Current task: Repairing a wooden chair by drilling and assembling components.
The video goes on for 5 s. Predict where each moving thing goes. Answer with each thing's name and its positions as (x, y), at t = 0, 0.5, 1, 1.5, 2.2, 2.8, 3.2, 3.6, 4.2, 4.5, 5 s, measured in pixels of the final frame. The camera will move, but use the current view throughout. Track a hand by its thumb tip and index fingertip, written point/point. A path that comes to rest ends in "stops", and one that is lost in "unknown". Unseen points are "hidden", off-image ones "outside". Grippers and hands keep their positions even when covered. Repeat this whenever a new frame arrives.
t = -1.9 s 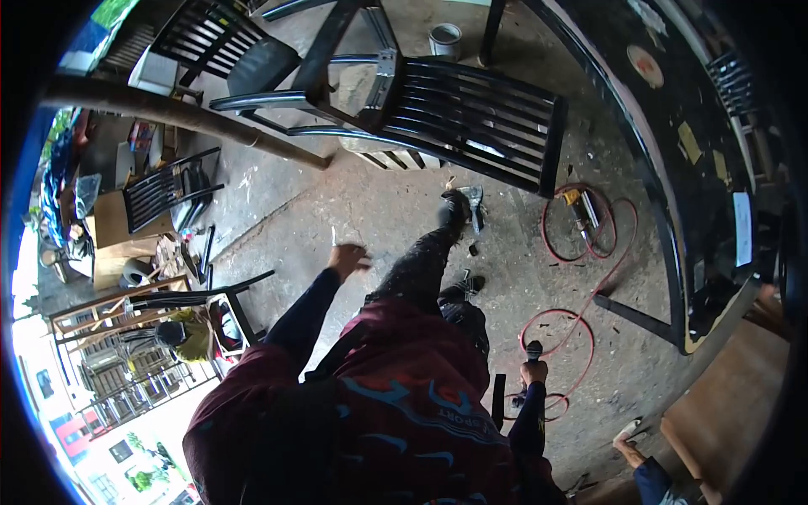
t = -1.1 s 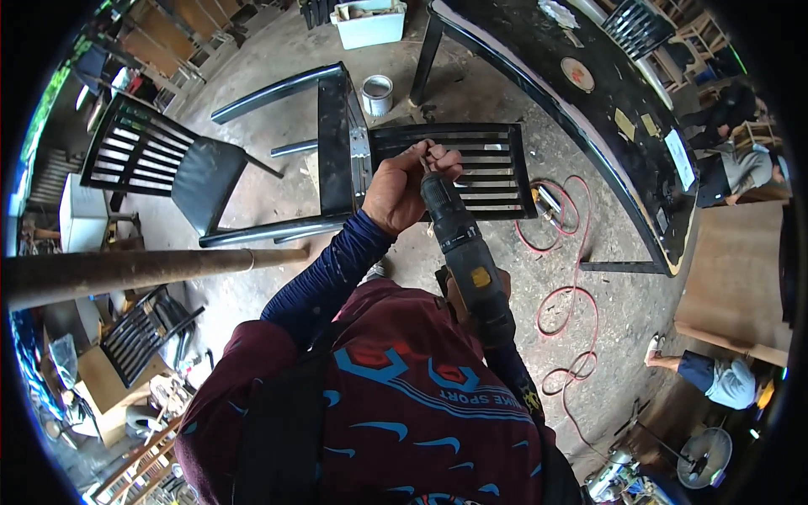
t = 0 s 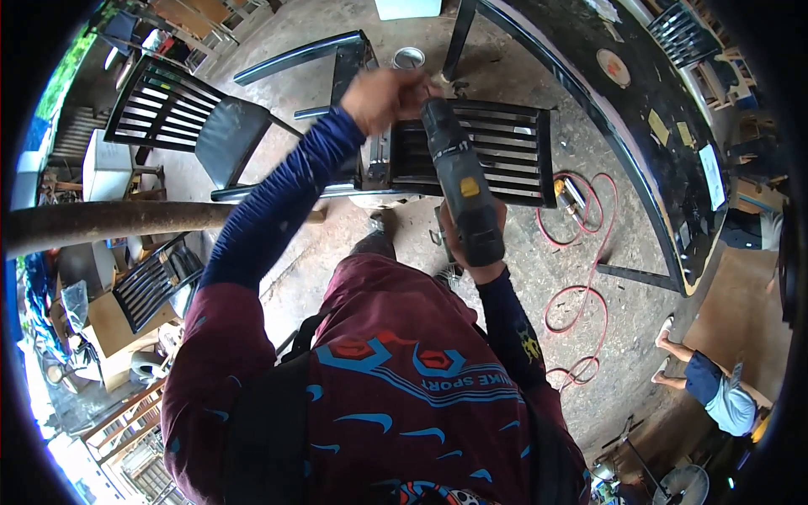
black slat-back wooden chair frame without seat: (394, 149) (394, 149) (394, 149) (394, 149) (394, 149) (394, 110) (396, 101) (395, 98) (391, 90) stops
black and yellow cordless drill: (462, 183) (411, 183) (389, 165) (381, 156) (389, 143) (378, 137) (380, 136) (381, 147) (377, 143) stops
left hand: (420, 74)/(432, 83) (390, 143)/(395, 148) (392, 130)/(400, 137) (390, 127)/(399, 134) (327, 131)/(330, 130) (366, 57)/(375, 46) stops
right hand: (440, 211)/(448, 199) (396, 205)/(415, 182) (380, 170)/(390, 163) (376, 164)/(387, 157) (374, 149)/(386, 151) (372, 144)/(385, 148) (376, 144)/(387, 144) (373, 155)/(390, 150) (370, 151)/(384, 144) stops

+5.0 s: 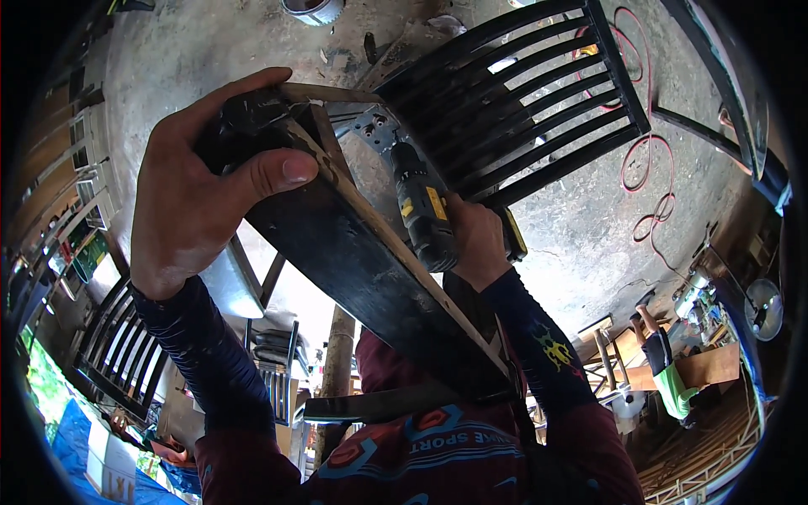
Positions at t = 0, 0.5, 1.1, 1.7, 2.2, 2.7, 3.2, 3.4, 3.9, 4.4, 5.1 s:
black slat-back wooden chair frame without seat: (407, 136) (410, 130) (410, 130) (409, 126) (405, 126) (412, 124) (403, 124) (405, 126) (411, 154) (416, 168) (416, 168)
black and yellow cordless drill: (423, 208) (416, 202) (405, 209) (411, 196) (405, 198) (403, 190) (400, 192) (400, 190) (542, 257) (581, 300) (615, 273)
left hand: (314, 170)/(287, 80) (370, 206)/(382, 193) (406, 160)/(420, 168) (378, 104)/(373, 91) (375, 106)/(351, 76) (377, 106)/(361, 83) (370, 102)/(360, 85) (373, 103)/(366, 86) (375, 104)/(360, 81) (247, 206)/(255, 189) (694, 120)/(694, 110)
right hand: (428, 230)/(440, 206) (426, 229)/(441, 207) (428, 229)/(439, 206) (427, 219)/(440, 203) (428, 220)/(437, 204) (427, 216)/(435, 199) (421, 215)/(429, 199) (422, 212)/(433, 199) (540, 275)/(563, 240) (576, 309)/(576, 310) (610, 283)/(607, 284)

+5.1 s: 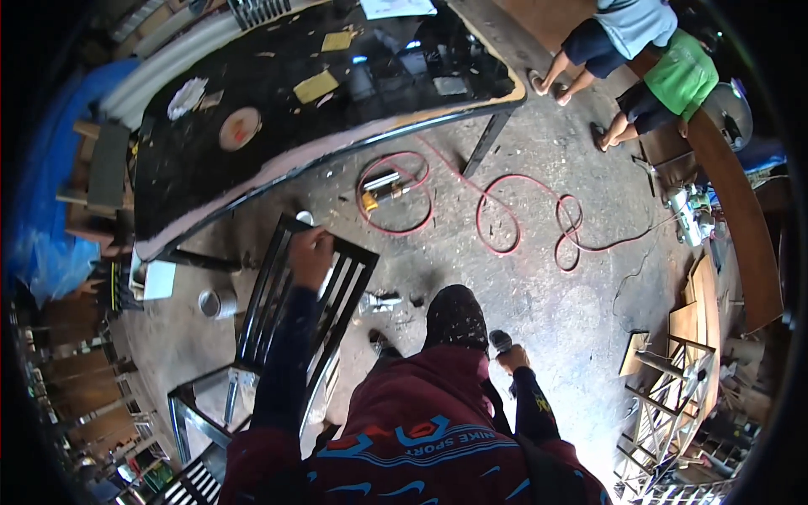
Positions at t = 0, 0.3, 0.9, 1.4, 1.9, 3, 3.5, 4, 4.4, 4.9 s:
black and yellow cordless drill: (502, 345) (509, 357) (551, 285) (460, 201) (387, 368) (351, 435) (293, 400) (280, 411) (282, 410) (276, 413)
left hand: (324, 236)/(322, 229) (423, 106)/(426, 103) (432, 69)/(434, 66) (299, 197)/(317, 196) (263, 402)/(275, 398) (245, 448)/(254, 439) (245, 391)/(252, 386) (260, 378)/(269, 374) stops
right hand: (500, 357)/(505, 358) (501, 367)/(505, 372) (544, 295)/(549, 296) (466, 236)/(461, 222) (398, 389)/(385, 375) (366, 448)/(357, 444) (304, 416)/(299, 403) (282, 420)/(281, 405) stops

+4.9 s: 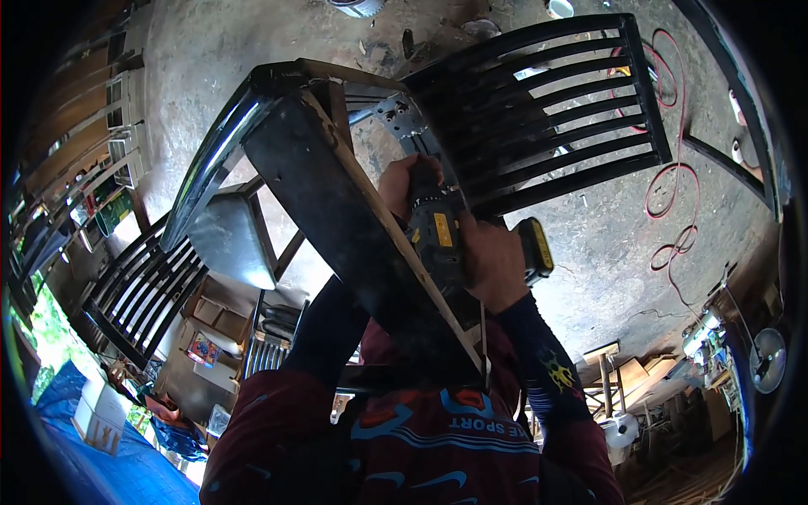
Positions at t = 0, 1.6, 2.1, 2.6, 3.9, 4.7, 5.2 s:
black slat-back wooden chair frame without seat: (436, 145) (381, 267) (390, 223) (368, 214) (415, 188) (488, 184) (476, 183)
black and yellow cordless drill: (437, 230) hidden (489, 114) (417, 178) (475, 131) (649, 225) (663, 262)
left hand: (411, 150)/(428, 156) (358, 227)/(402, 111) (326, 61)/(322, 67) (337, 75)/(324, 70) (341, 65)/(325, 68) (374, 207)/(263, 190) (367, 192)/(259, 189)
right hand: (456, 250)/(466, 225) (461, 177)/(468, 165) (497, 130)/(500, 118) (420, 172)/(421, 159) (495, 146)/(498, 123) (651, 236)/(654, 227) (654, 275)/(656, 278)

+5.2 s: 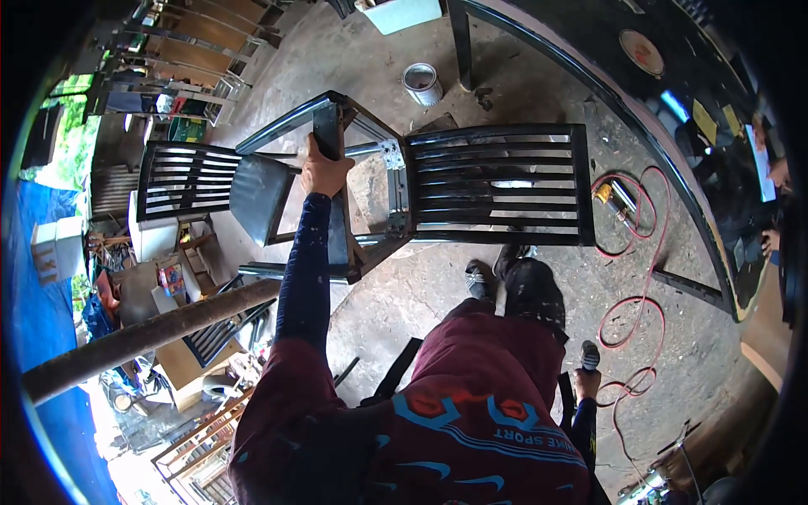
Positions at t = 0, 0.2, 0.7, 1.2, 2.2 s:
black slat-back wooden chair frame without seat: (407, 187) (405, 188) (421, 205) (482, 299) (424, 402)
black and yellow cordless drill: (590, 360) (583, 376) (604, 371) (652, 299) (547, 260)
left hand: (350, 163)/(308, 135) (346, 159)/(309, 130) (364, 179)/(316, 144) (388, 356)/(304, 303) (401, 457)/(357, 448)
right hand: (576, 371)/(579, 375) (572, 388)/(574, 389) (597, 380)/(598, 385) (643, 305)/(644, 311) (544, 266)/(544, 266)

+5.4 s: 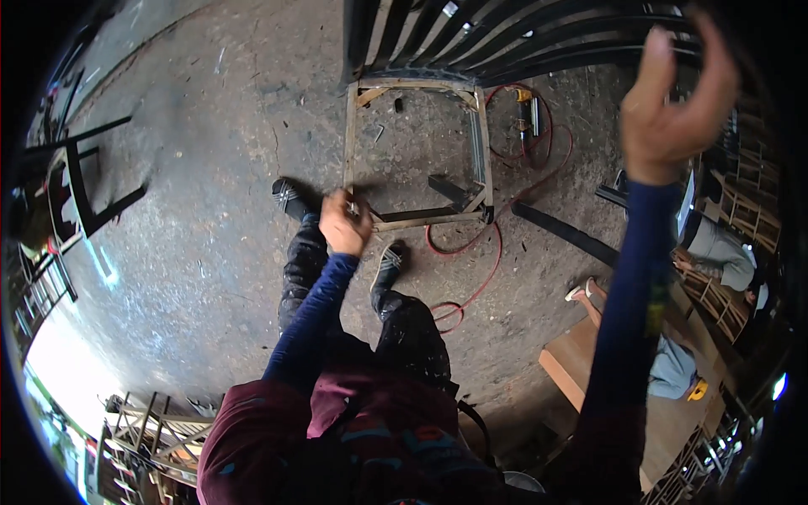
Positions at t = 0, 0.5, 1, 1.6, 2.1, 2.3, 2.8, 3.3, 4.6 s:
black slat-back wooden chair frame without seat: (417, 95) (415, 86) (443, 106) (427, 115) (434, 124) (431, 121) (430, 114) (430, 117) (423, 127)
left hand: (362, 199)/(352, 187) (358, 158)/(342, 145) (358, 146)/(354, 128) (336, 193)/(337, 187) (330, 192)/(335, 177) (326, 193)/(330, 179) (320, 185)/(325, 173) (328, 178)/(330, 167) (374, 205)/(348, 187)
right hand: (670, 27)/(700, 23) (487, 160)/(501, 149) (522, 139)/(511, 150) (500, 173)/(496, 157) (495, 178)/(493, 164) (493, 177)/(491, 163) (500, 169)/(496, 157) (502, 167)/(502, 159) (522, 179)/(518, 164)

